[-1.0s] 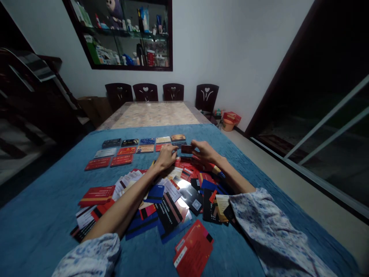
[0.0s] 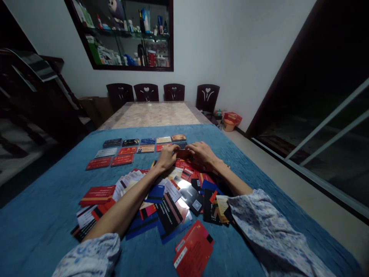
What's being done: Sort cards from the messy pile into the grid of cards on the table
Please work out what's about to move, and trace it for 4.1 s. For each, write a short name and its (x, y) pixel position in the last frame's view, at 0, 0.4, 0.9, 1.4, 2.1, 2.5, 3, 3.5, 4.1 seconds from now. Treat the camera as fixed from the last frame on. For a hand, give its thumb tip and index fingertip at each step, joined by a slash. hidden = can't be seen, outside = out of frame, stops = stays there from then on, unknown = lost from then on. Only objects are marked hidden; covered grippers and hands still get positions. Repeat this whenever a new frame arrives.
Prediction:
gold-orange card: (183, 154) (183, 153) (183, 152) (183, 152) (183, 149) (180, 139) (179, 135) stops
left hand: (175, 153)/(181, 150) (174, 157)/(180, 149) (176, 157)/(179, 148) (177, 158)/(179, 152) (177, 156)/(178, 151) (175, 148)/(176, 143) (174, 141)/(174, 138) stops
right hand: (190, 153)/(185, 150) (191, 157)/(184, 149) (188, 158)/(183, 148) (189, 157)/(184, 150) (192, 154)/(189, 152) (189, 146)/(187, 145) (186, 139)/(183, 137) (185, 139)/(182, 138) (184, 140)/(180, 138)

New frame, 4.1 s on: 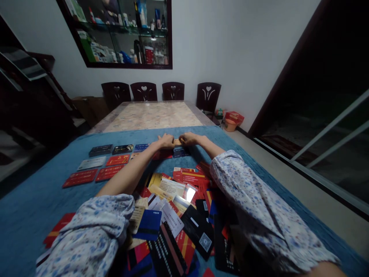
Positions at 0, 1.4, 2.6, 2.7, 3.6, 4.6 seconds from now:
red card with white text: hidden hidden (198, 166) (198, 166) (197, 166) (197, 158)
left hand: (173, 147)/(173, 146) (176, 151)/(185, 147) (190, 170)/(198, 167) (190, 169)/(196, 167) (191, 166)/(194, 166) (186, 159)/(191, 161)
right hand: (185, 146)/(180, 143) (196, 145)/(188, 144) (205, 169)/(202, 166) (204, 170)/(201, 166) (207, 169)/(203, 169) (206, 161)/(202, 160)

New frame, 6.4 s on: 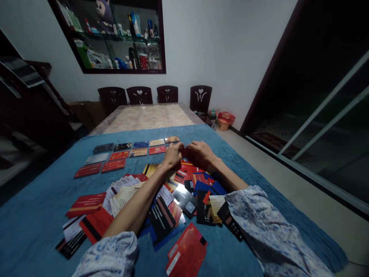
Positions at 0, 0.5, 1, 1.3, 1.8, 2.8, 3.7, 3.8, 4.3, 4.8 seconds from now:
red card with white text: (186, 152) (185, 152) (186, 152) (184, 153) (184, 155) (161, 165) (122, 172) (117, 172) (94, 171) (80, 173)
left hand: (180, 152)/(184, 148) (177, 155)/(182, 149) (181, 156)/(182, 150) (179, 158)/(182, 153) (177, 160)/(180, 157) (154, 170)/(157, 167) (119, 178)/(124, 170) (115, 178)/(120, 170) (92, 178)/(98, 171) (80, 178)/(88, 171)
right hand: (188, 153)/(186, 149) (192, 156)/(185, 148) (191, 158)/(186, 150) (191, 159)/(189, 154) (191, 159)/(186, 153) (171, 168)/(168, 164) (137, 174)/(137, 171) (133, 174)/(133, 171) (112, 172)/(111, 169) (99, 175)/(98, 170)

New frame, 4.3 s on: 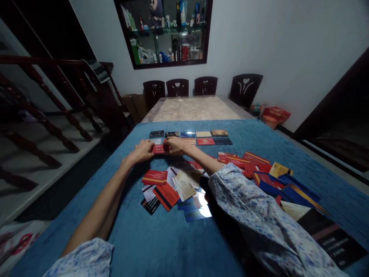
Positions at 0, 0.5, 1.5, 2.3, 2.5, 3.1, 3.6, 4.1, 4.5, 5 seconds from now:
red card with white text: (159, 149) (147, 148) (146, 151) stops
red card with gold text: (156, 175) (156, 175) (156, 175) (156, 175) (156, 175) (156, 175) (155, 174) (156, 174) (157, 171) (158, 167)
left hand: (152, 155)/(155, 150) (142, 153)/(146, 149) (142, 157)/(145, 155) (140, 159)/(141, 154) (141, 161)/(142, 157) (148, 175)/(153, 174) (154, 181)/(156, 174) (152, 179)/(156, 176) (151, 170)/(152, 172) (151, 164)/(153, 168)
right hand: (167, 153)/(166, 151) (157, 153)/(155, 149) (156, 154)/(155, 152) (158, 152)/(155, 150) (162, 157)/(157, 155) (161, 188)/(162, 181) (166, 180)/(165, 178) (163, 180)/(164, 177) (168, 168)/(162, 169) (170, 167)/(160, 163)

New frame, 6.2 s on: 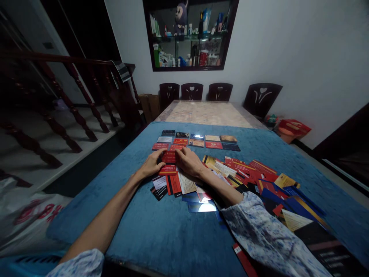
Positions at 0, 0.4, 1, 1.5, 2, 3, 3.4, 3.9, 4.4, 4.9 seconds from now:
red card with gold text: (169, 157) (171, 156) (174, 147) (177, 146) (176, 147) (176, 147) (181, 148) stops
black card with cream back: (187, 182) (187, 182) (187, 182) (187, 182) (187, 182) (187, 182) (187, 182) (187, 182) (185, 172) (189, 167)
left hand: (164, 163)/(168, 150) (164, 162)/(169, 150) (169, 154)/(173, 145) (171, 152)/(175, 146) (171, 152)/(176, 144) (171, 152)/(175, 147) (174, 156)/(177, 154) (179, 162)/(182, 164) (183, 164)/(186, 166) (189, 172)/(188, 167)
right hand: (178, 162)/(174, 153) (178, 162)/(176, 156) (183, 152)/(181, 150) (184, 150)/(182, 148) (184, 151)/(182, 149) (184, 152)/(181, 147) (189, 154)/(184, 152) (190, 170)/(185, 173) (194, 169)/(188, 170) (194, 165)/(194, 167)

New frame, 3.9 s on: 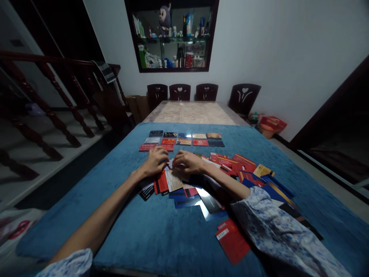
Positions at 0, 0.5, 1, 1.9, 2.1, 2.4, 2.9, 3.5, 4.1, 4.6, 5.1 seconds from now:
black card with cream back: (175, 180) (172, 171) (176, 165) (178, 160) (179, 161) (182, 161) (184, 160) (183, 157) (182, 155) stops
left hand: (166, 162)/(169, 164) (170, 163)/(173, 165) (176, 171)/(175, 166) (174, 167)/(180, 161) (173, 168)/(180, 162) (176, 168)/(181, 165) (179, 166)/(181, 167) (176, 157)/(181, 156) (175, 157)/(180, 151) (175, 158)/(179, 149) (175, 159)/(179, 147)
right hand: (177, 168)/(172, 172) (181, 167)/(176, 169) (182, 164)/(182, 165) (182, 165)/(177, 161) (183, 166)/(180, 161) (187, 173)/(184, 164) (190, 168)/(185, 163) (192, 158)/(186, 155) (192, 156)/(186, 148) (193, 156)/(185, 147) (191, 158)/(185, 146)

